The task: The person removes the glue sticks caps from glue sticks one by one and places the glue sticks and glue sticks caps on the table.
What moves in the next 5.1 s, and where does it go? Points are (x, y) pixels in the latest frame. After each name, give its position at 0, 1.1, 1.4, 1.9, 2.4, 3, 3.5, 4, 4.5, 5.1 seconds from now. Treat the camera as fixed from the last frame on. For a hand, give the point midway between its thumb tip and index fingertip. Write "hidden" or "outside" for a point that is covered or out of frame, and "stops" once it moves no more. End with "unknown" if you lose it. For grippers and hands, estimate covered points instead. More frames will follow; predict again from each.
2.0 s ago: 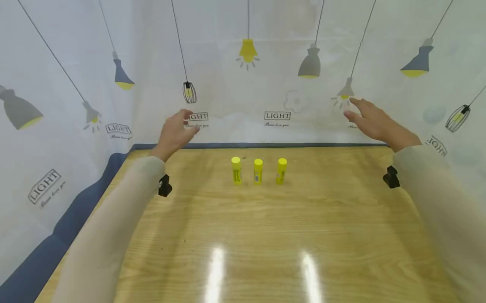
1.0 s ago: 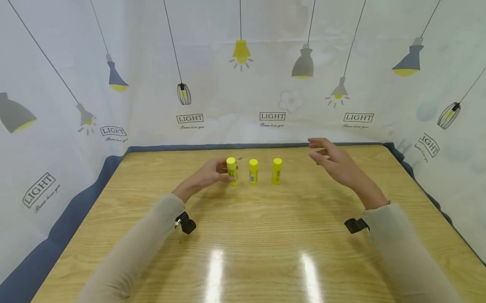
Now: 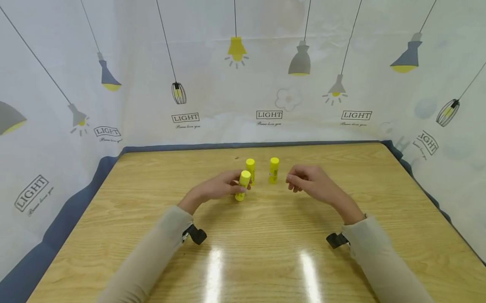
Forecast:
yellow glue stick: (242, 188) (266, 204) stops
yellow glue stick cap: (245, 176) (276, 191) (278, 193) (280, 197) (278, 198) (278, 195) (279, 194) (279, 193) (279, 193) (280, 198)
left hand: (249, 184) (274, 200) (274, 203) stops
right hand: (286, 180) (275, 194) (278, 195) stops

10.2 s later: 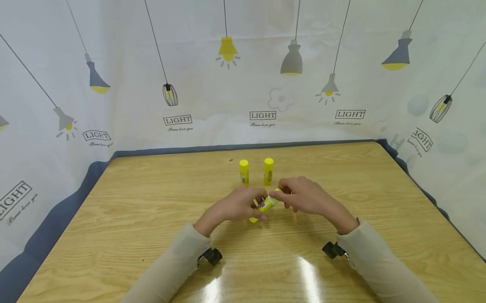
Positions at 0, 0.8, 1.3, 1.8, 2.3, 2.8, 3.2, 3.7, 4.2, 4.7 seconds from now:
yellow glue stick cap: (276, 194) (277, 193) (277, 192) (277, 193) (277, 193) (277, 193) (277, 193) (279, 190) (281, 187) (291, 180)
right hand: (274, 195) (275, 195) (274, 194) (274, 194) (274, 194) (275, 194) (275, 194) (276, 192) (279, 188) (287, 181)

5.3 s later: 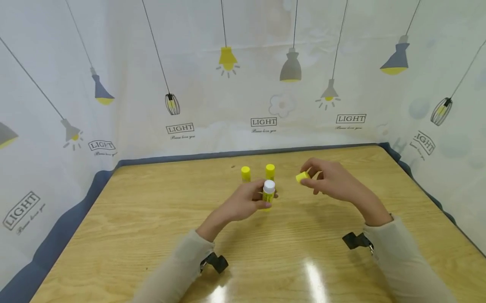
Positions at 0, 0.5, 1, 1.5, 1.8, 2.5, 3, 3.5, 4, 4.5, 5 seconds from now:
yellow glue stick: (268, 194) (294, 189) (299, 176) stops
yellow glue stick cap: (302, 178) (314, 172) (317, 170) (321, 167) (324, 165) (322, 163) (320, 173) (318, 179) stops
left hand: (273, 196) (298, 187) (299, 173) (298, 176) (295, 186) (248, 180) (238, 171) (246, 176) stops
right hand: (298, 178) (309, 170) (312, 169) (315, 165) (318, 164) (316, 163) (316, 170) (316, 176) (314, 178) (314, 178) (316, 172)

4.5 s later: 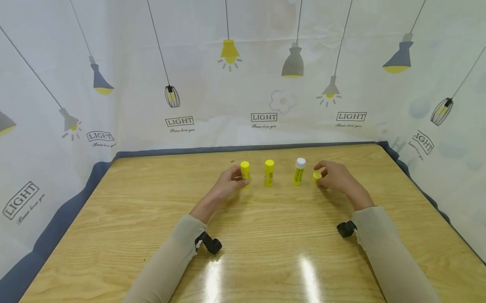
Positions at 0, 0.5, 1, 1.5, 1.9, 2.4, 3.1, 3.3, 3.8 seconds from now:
yellow glue stick: (245, 174) (245, 175) (244, 176) (245, 179) (251, 186) (256, 195) (259, 200) (259, 202) (260, 207)
left hand: (249, 173) (247, 173) (247, 173) (248, 175) (254, 181) (261, 190) (262, 198) (264, 200) (265, 203)
right hand: (312, 175) (315, 170) (313, 160) (300, 166) (290, 174) (279, 180) (269, 184) (267, 188) (265, 195)

